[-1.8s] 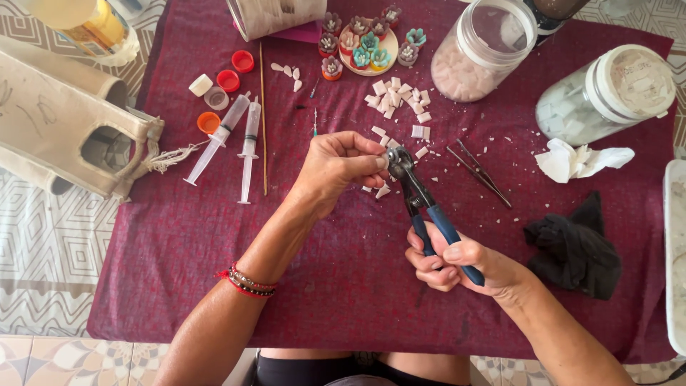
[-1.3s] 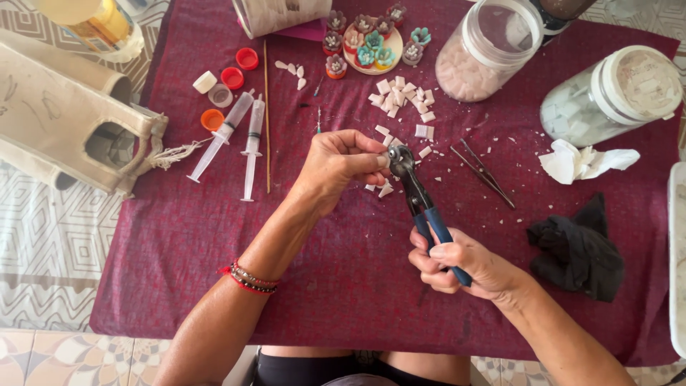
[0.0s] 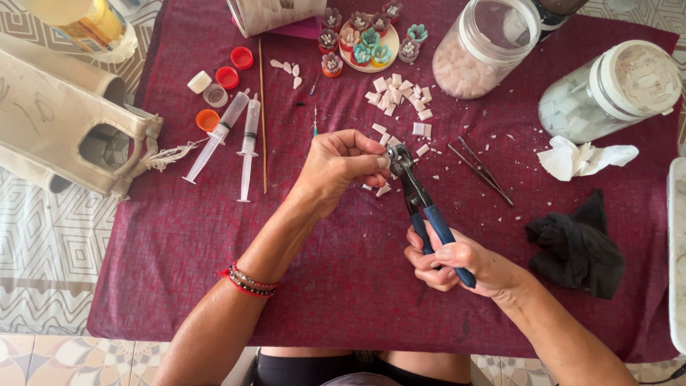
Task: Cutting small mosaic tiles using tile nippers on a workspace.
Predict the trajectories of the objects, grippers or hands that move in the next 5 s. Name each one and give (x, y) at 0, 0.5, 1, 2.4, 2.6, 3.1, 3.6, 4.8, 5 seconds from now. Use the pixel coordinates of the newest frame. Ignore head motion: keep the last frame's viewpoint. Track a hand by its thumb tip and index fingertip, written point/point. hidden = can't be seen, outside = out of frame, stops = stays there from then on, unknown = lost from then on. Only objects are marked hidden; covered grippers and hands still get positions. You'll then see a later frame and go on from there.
blue-handled tile nippers: (420, 203) (429, 194) (426, 198) (424, 203) (423, 203) (425, 201) (424, 201) (428, 202) (434, 196)
left hand: (386, 163)/(383, 152) (387, 158)/(390, 140) (384, 154)/(380, 149) (381, 160)/(377, 156) (380, 159)/(376, 156) (382, 157)/(377, 155) (380, 155)/(377, 154) (380, 160)/(379, 152) (381, 152)/(390, 140)
right hand: (436, 256)/(415, 247) (451, 243)/(421, 236) (452, 251)/(417, 240) (443, 254)/(422, 246) (438, 253)/(422, 244) (449, 255)/(420, 244) (441, 252)/(421, 244) (451, 255)/(427, 245) (453, 259)/(421, 239)

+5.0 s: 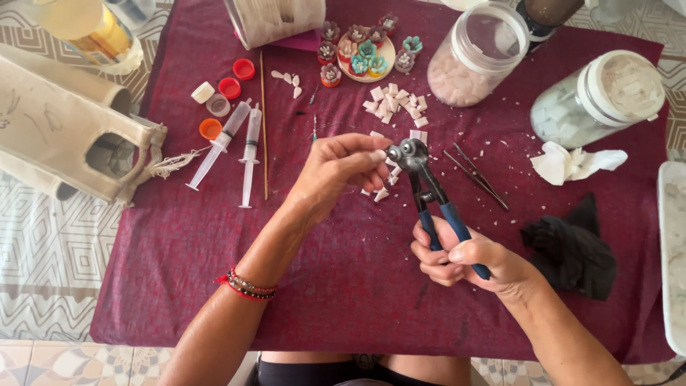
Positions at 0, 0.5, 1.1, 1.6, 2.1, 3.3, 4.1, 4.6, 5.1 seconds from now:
left hand: (379, 159)/(387, 147) (382, 157)/(377, 147) (386, 170)/(383, 159) (385, 167)/(383, 159) (386, 170)/(383, 159) (385, 166)/(381, 157) (385, 166)/(382, 159) (381, 171)/(381, 162) (382, 156)/(391, 139)
right hand: (450, 261)/(419, 243) (450, 259)/(421, 240) (447, 265)/(418, 247) (445, 270)/(413, 249) (447, 270)/(410, 251) (453, 265)/(415, 250) (454, 265)/(415, 251) (441, 264)/(423, 253) (478, 248)/(426, 237)

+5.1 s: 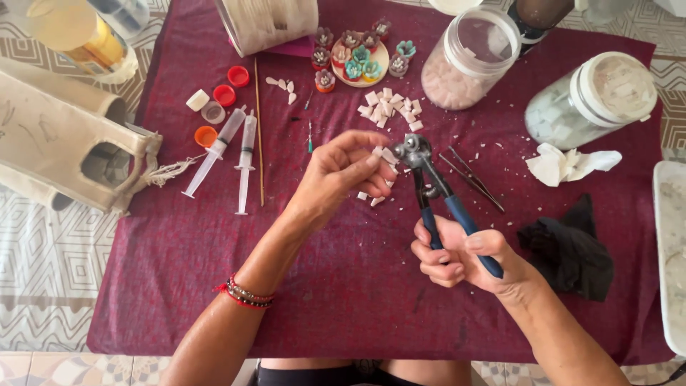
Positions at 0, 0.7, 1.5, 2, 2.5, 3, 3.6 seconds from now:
blue-handled tile nippers: (434, 196) (435, 193) (420, 205) (418, 206) (419, 206) (419, 202) (427, 195)
small pale pink mosaic tile piece: (377, 152) (371, 147) (381, 166) (379, 164) (380, 164) (379, 160) (378, 150)
left hand: (377, 160)/(386, 142) (374, 149)/(379, 144) (382, 170)/(381, 161) (380, 168)/(378, 160) (381, 168)/(377, 161) (379, 166)/(378, 155) (378, 152)/(378, 150)
right hand: (473, 251)/(423, 240) (459, 247)/(420, 235) (443, 258)/(414, 245) (440, 260)/(413, 248) (439, 257)/(415, 249) (442, 250)/(418, 244) (452, 243)/(425, 241)

